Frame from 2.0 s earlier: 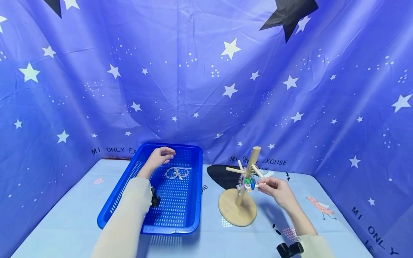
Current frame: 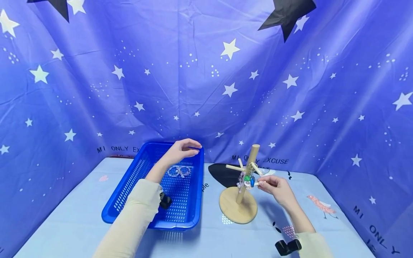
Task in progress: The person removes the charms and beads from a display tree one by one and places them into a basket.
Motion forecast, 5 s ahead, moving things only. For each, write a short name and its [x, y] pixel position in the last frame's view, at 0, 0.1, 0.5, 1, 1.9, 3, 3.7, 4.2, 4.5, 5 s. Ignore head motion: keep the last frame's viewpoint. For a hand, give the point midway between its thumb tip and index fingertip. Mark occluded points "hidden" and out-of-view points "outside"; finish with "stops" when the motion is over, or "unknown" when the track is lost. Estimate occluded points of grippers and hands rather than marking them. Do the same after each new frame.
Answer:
pale purple bead bracelet: [241, 182] [241, 182] [241, 182] [241, 182] [241, 182] [241, 182] [240, 177] [235, 175] [232, 173] [229, 171]
left hand: [202, 149] [204, 149] [212, 151] [224, 156] [235, 158] [242, 159] [241, 167] [240, 167] [237, 164] [235, 163]

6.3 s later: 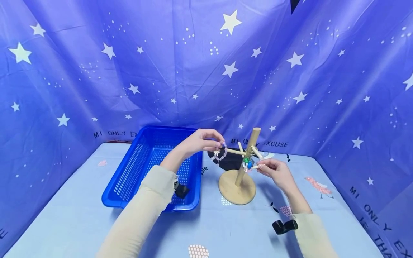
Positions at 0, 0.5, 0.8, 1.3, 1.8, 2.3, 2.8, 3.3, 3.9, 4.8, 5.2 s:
pale purple bead bracelet: [219, 152] [209, 148] [202, 145] [189, 141] [177, 141] [170, 144] [165, 149] [160, 157] stops
left hand: [225, 143] [214, 140] [206, 137] [190, 132] [178, 132] [171, 134] [167, 142] [165, 150] [162, 151] [168, 136] [172, 128]

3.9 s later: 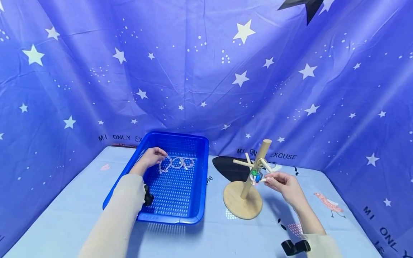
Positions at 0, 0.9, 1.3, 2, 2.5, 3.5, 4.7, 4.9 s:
left hand: [167, 158] [174, 142] [179, 134] [191, 132] [201, 140] [236, 169] [265, 167] [266, 165]

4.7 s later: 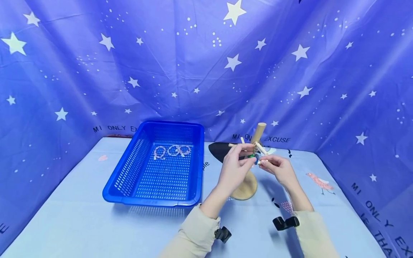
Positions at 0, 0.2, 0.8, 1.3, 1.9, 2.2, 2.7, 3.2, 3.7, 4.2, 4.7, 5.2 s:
blue charm keyring: [256, 159] [256, 159] [255, 156] [254, 157] [258, 160] [260, 161] [261, 162] [256, 163] [251, 162] [240, 161] [228, 158] [219, 156]
left hand: [258, 152] [259, 149] [257, 148] [259, 150] [261, 153] [261, 154] [263, 155] [259, 156] [252, 155] [242, 154] [229, 151] [220, 149]

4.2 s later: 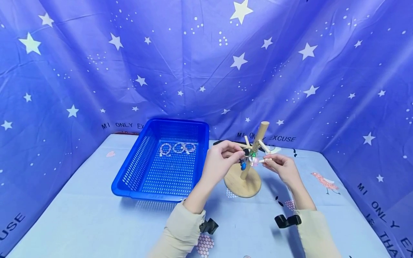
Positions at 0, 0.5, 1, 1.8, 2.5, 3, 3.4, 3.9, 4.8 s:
blue charm keyring: [245, 159] [233, 156] [224, 153] [216, 146] [208, 133] [201, 125] [196, 123] [190, 124] [191, 145]
left hand: [247, 152] [234, 149] [225, 147] [216, 138] [207, 125] [200, 117] [195, 115] [189, 118] [191, 140]

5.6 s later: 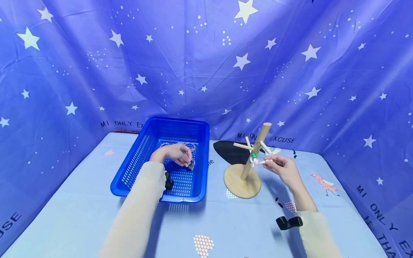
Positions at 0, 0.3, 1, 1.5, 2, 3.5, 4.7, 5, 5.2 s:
left hand: [191, 162] [190, 162] [187, 155] [194, 144] [198, 131] [235, 134] [261, 149] stops

